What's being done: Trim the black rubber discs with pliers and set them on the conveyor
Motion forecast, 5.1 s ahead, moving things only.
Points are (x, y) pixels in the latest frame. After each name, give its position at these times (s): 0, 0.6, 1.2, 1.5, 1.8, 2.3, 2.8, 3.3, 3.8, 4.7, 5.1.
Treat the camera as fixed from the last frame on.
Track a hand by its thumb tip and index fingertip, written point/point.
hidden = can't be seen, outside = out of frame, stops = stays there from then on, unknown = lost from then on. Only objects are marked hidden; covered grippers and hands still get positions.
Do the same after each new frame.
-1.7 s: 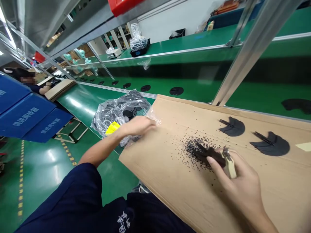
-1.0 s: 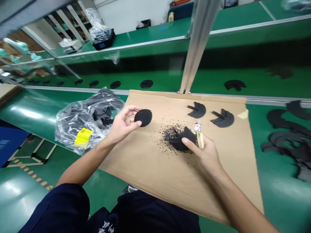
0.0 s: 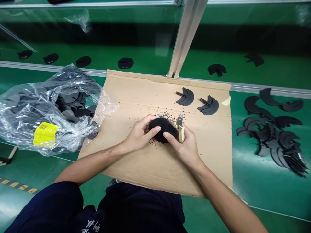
cream-handled cutting pliers: (181, 128) (181, 131) (178, 141) (176, 143) (176, 143) (177, 142) (176, 142) (172, 144) (174, 144) (171, 135) (170, 136)
black rubber disc: (160, 129) (158, 132) (155, 134) (154, 135) (154, 136) (156, 135) (156, 136) (155, 135) stops
black crescent piece with stem: (170, 133) (168, 133) (164, 136) (163, 137) (163, 137) (165, 136) (164, 136) (162, 135) (162, 137) (160, 134) (159, 135)
left hand: (161, 127)/(161, 123) (160, 131)/(162, 124) (162, 136)/(164, 128) (160, 137)/(163, 129) (160, 138)/(163, 130) (161, 138)/(164, 130) (160, 137)/(165, 131) (162, 140)/(165, 131) stops
right hand: (163, 130)/(166, 122) (165, 130)/(170, 128) (168, 135)/(166, 135) (166, 137)/(164, 136) (166, 137)/(164, 136) (166, 137)/(165, 137) (165, 137)/(164, 137) (165, 139)/(163, 138) (165, 139)/(163, 139) (171, 130)/(169, 128) (172, 130)/(171, 133)

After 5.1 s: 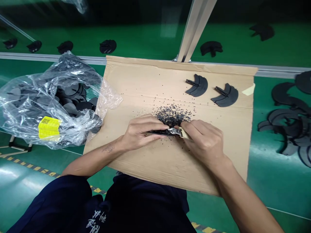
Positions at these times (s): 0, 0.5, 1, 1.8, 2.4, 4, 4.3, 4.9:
cream-handled cutting pliers: (179, 132) (181, 127) (176, 144) (185, 129) (184, 132) (193, 123) (203, 126) (198, 125)
black rubber disc: (159, 132) (160, 129) (165, 129) (166, 132) (167, 134) (126, 48) stops
black crescent piece with stem: (167, 132) (168, 129) (172, 128) (174, 133) (176, 136) (129, 47) stops
black crescent piece with stem: (211, 48) (211, 48) (211, 48) (211, 48) (211, 48) hidden (151, 35) (172, 132)
left hand: (168, 138)/(172, 128) (168, 132)/(173, 123) (160, 126)/(168, 124) (159, 128)/(171, 123) (161, 132)/(173, 127) unknown
right hand: (181, 125)/(180, 128) (184, 124)/(178, 121) (178, 133)/(172, 133) (191, 124)/(183, 121) (188, 123)/(183, 122) (207, 123)/(197, 121) (197, 121)/(193, 113) (173, 126)/(186, 127)

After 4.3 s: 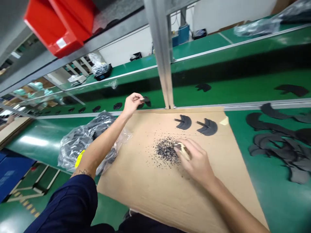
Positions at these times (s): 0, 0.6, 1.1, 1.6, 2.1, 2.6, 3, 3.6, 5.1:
cream-handled cutting pliers: (183, 150) (174, 148) (176, 146) (178, 147) (176, 150) (175, 153) (173, 154) (171, 159) (169, 166)
black rubber disc: hidden hidden (103, 140) (143, 141) (159, 153) (157, 154) (156, 157) (153, 153) (149, 166)
black crescent piece with stem: (145, 101) (157, 154) (160, 153) (162, 154) (165, 154) (162, 152) (159, 154) (154, 152) (151, 158)
left hand: (146, 97)/(144, 98) (127, 142)/(129, 143) (110, 133)/(108, 132) (138, 136)/(141, 139) (159, 151)/(157, 147) (156, 153)/(160, 145) (158, 157)/(161, 146) (155, 156)/(160, 148) (154, 160)/(157, 162)
right hand: (177, 146)/(174, 141) (158, 149)/(171, 152) (161, 147)/(170, 149) (164, 149)/(170, 149) (162, 151)/(169, 150) (161, 151)/(167, 152) (161, 152)/(166, 155) (162, 157)/(160, 156) (160, 162)/(158, 161)

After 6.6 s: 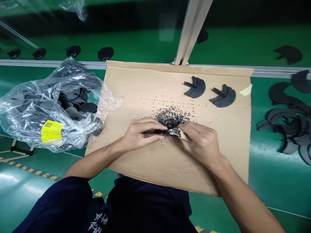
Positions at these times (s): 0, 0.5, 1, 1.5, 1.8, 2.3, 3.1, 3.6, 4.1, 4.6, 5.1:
cream-handled cutting pliers: (179, 133) (181, 129) (172, 152) (180, 133) (179, 134) (180, 133) (180, 129) (176, 134) (180, 136) (185, 137) (196, 122)
black rubber disc: (158, 132) (155, 127) (164, 132) (164, 135) (164, 136) (163, 136) (135, 72) (137, 51) (124, 48) stops
black crescent piece with stem: (167, 133) (165, 127) (171, 132) (173, 137) (173, 138) (174, 139) (143, 72) (142, 50) (129, 47) stops
black crescent piece with stem: (203, 36) (203, 36) (203, 36) (203, 36) (203, 36) (203, 36) (203, 36) (203, 36) (184, 80) (165, 124) (177, 132)
left hand: (165, 137)/(168, 129) (164, 130)/(167, 122) (158, 128)/(168, 126) (157, 131)/(168, 128) (159, 133)/(170, 129) (159, 134)/(169, 130) (131, 53)/(131, 75) (137, 45)/(142, 49) (184, 33)/(182, 27) (154, 113)/(161, 110) (95, 105)/(96, 103)
right hand: (182, 129)/(178, 131) (182, 127)/(178, 124) (174, 138)/(169, 138) (184, 127)/(176, 124) (183, 126)/(178, 124) (184, 127)/(179, 128) (187, 127)/(181, 123) (183, 134)/(181, 132) (185, 133)/(179, 123) (179, 132)/(174, 121) (177, 122)/(183, 125)

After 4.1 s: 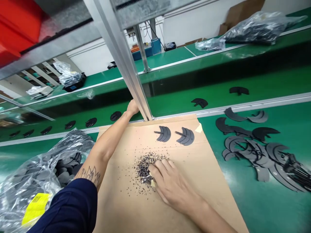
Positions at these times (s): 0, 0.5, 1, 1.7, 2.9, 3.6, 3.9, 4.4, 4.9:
cream-handled cutting pliers: (152, 182) (148, 182) (153, 166) (153, 168) (151, 171) (153, 169) (152, 171) stops
black rubber disc: hidden hidden (75, 163) (128, 175) (128, 175) (128, 176) (132, 173) stops
black crescent piece with stem: (145, 126) (134, 165) (146, 168) (145, 173) stops
left hand: (145, 102)/(143, 99) (123, 164)/(128, 160) (78, 165)/(79, 162) (133, 174)/(130, 170) (134, 173)/(134, 165) (128, 174)/(131, 166) (127, 170)/(120, 172) (130, 171)/(128, 159) (130, 172)/(134, 170)
right hand: (157, 177)/(149, 168) (144, 178)/(136, 169) (139, 169)/(148, 170) (140, 171)/(144, 167) (137, 174)/(143, 173) (140, 172)/(145, 168) (139, 172)/(148, 173) (137, 174)/(144, 171) (136, 176)/(143, 173)

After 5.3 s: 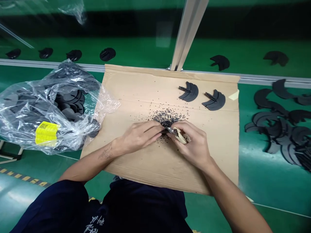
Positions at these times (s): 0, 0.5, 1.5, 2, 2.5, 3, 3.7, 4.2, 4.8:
cream-handled cutting pliers: (178, 135) (180, 140) (182, 138) (178, 132) (175, 135) (176, 133) (176, 136) (185, 131) (175, 137)
black rubber disc: (163, 130) (158, 133) (156, 132) (155, 130) (157, 135) (155, 133) (156, 133) (160, 133) (159, 139)
black crescent piece with stem: (169, 130) (167, 134) (166, 134) (164, 129) (164, 135) (163, 132) (164, 132) (170, 134) (169, 141)
right hand: (169, 132)/(170, 131) (169, 135)/(168, 135) (166, 135)/(169, 135) (175, 130)/(170, 126) (174, 130)/(171, 128) (177, 129)/(172, 129) (170, 132)/(168, 131) (184, 127)/(177, 125) (178, 130)/(172, 129)

